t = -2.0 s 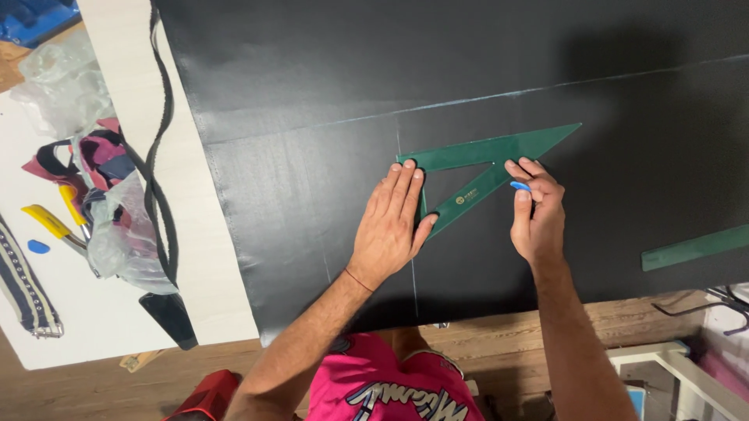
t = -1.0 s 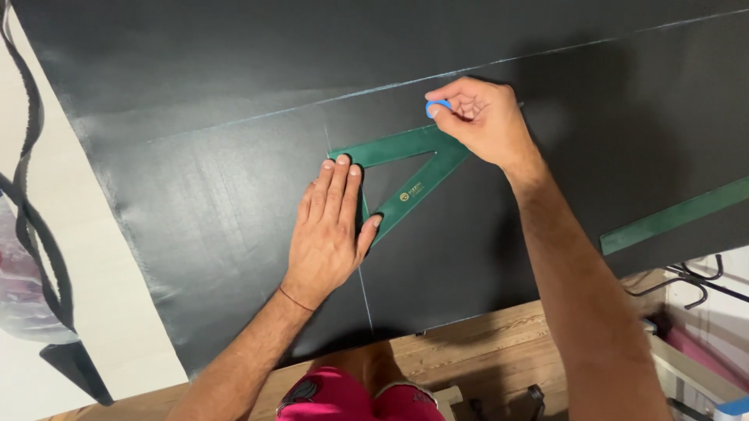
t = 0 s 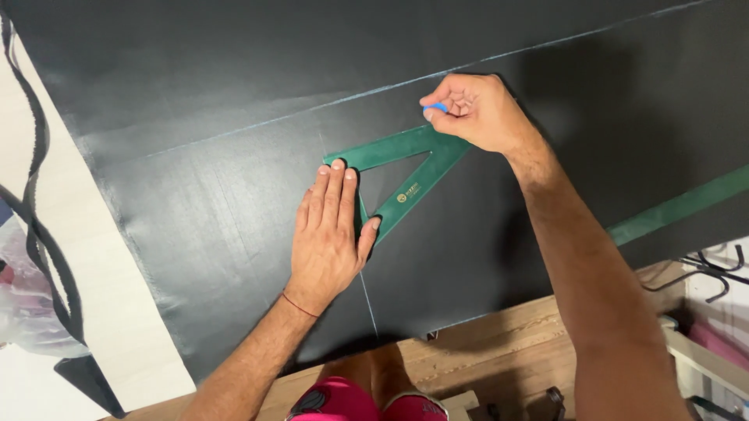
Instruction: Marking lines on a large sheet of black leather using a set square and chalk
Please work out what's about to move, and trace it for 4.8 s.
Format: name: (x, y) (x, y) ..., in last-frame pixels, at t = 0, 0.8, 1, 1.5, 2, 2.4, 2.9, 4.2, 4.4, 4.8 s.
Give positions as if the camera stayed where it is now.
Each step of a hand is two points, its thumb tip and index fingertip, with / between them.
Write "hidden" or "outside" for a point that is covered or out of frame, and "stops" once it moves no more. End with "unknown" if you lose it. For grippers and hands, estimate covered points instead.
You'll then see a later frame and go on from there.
green triangular set square: (393, 167) (386, 176) (393, 165) (394, 168) (391, 165) (394, 163) (395, 162) (411, 238) stops
blue tailor's chalk: (434, 109) (455, 209) (488, 163) (422, 82) (419, 81) (421, 91) (505, 370) (443, 181) (444, 188) (505, 299)
left hand: (379, 220)/(352, 173) (433, 231)/(399, 123) (441, 220)/(403, 112) (441, 218)/(402, 110) (441, 220)/(397, 111) (441, 220)/(399, 111) (441, 224)/(400, 115) (458, 294)/(420, 193) stops
right hand: (431, 115)/(427, 104) (465, 212)/(464, 201) (493, 166)/(495, 155) (428, 82)/(427, 70) (420, 81)/(422, 78) (423, 96)/(427, 95) (507, 376)/(507, 381) (443, 182)/(446, 181) (443, 191)/(450, 195) (496, 418)/(494, 409)

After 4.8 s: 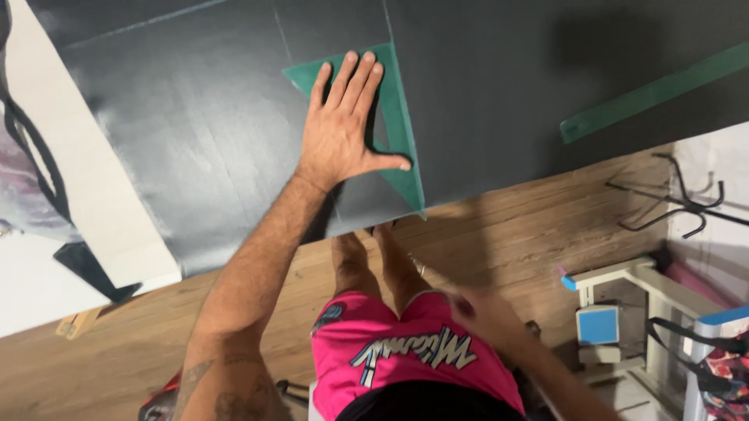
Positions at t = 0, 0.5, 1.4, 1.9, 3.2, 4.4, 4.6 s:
green triangular set square: (370, 111) (360, 187) (477, 65) (493, 59) (400, 218) stops
blue tailor's chalk: (463, 189) (516, 297) (523, 66) (537, 55) (447, 226) (449, 222) (451, 228)
left hand: (416, 170)/(381, 65) (368, 205)/(319, 136) (457, 126)/(419, 74) (320, 160)/(355, 133) (376, 241)/(352, 216) (410, 245)/(360, 211) (414, 252)/(362, 215)
right hand: (455, 306)/(455, 301) (523, 303)/(520, 295) (524, 66)/(528, 63) (540, 59)/(542, 58) (448, 229)/(451, 224) (450, 224)/(451, 220) (452, 229)/(454, 225)

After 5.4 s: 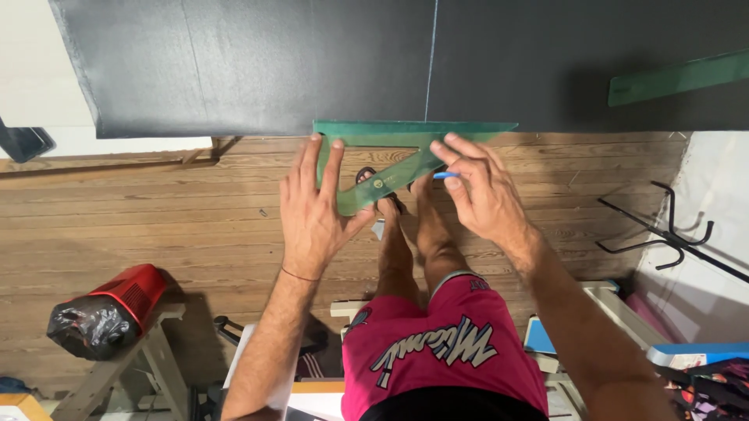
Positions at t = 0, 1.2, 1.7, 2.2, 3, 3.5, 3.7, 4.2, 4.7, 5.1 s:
green triangular set square: (391, 153) (394, 62) (384, 56) (385, 58) (446, 41) (538, 5) (525, 6) (519, 5) (523, 2) outside
blue tailor's chalk: (445, 175) (478, 115) (435, 49) (437, 62) (607, 116) (718, 42) (652, 35) (657, 17) (662, 13) outside
long green straight ruler: (688, 77) (688, 77) (688, 77) (688, 77) (740, 67) outside outside stops
left hand: (372, 197)/(342, 142) (406, 153)/(424, 25) (395, 150)/(420, 25) (402, 147)/(420, 26) (473, 112)/outside (518, 57)/outside (485, 50)/outside (494, 58)/outside (499, 59)/outside (501, 61)/outside
right hand: (450, 173)/(453, 170) (478, 125)/(484, 105) (438, 51)/(438, 35) (436, 70)/(436, 57) (612, 119)/(613, 111) (738, 49)/(747, 28) (660, 41)/(650, 34) (663, 19)/(664, 18) (669, 9)/(666, 14) outside

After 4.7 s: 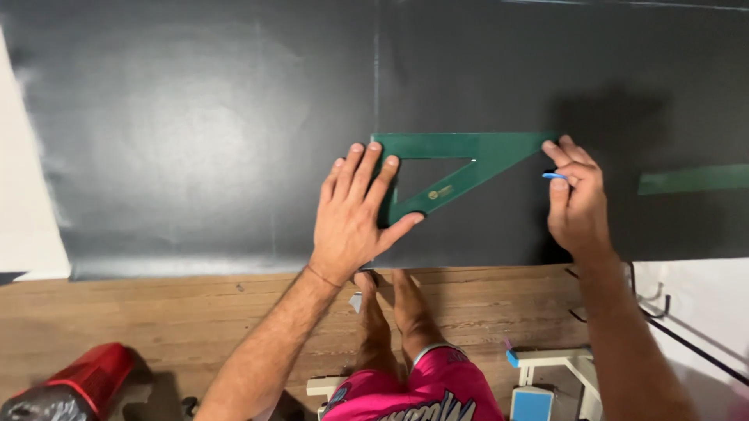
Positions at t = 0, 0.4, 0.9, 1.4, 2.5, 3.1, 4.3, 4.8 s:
green triangular set square: (442, 167) (443, 166) (444, 164) (445, 164) (447, 174) (449, 84) (446, 72) (448, 72)
blue tailor's chalk: (554, 175) (550, 127) (495, 119) (490, 126) (505, 127) (545, 158) outside outside
left hand: (422, 216)/(394, 158) (426, 214)/(398, 159) (428, 211)/(399, 158) (427, 213)/(399, 159) (430, 217)/(402, 160) (472, 144)/(470, 30) (471, 138)/(460, 16) (473, 139)/(462, 15)
right hand: (557, 176)/(558, 175) (552, 130)/(561, 110) (491, 123)/(491, 107) (487, 132)/(486, 119) (503, 131)/(506, 120) (546, 163)/(554, 161) (496, 1)/outside (495, 4)/outside

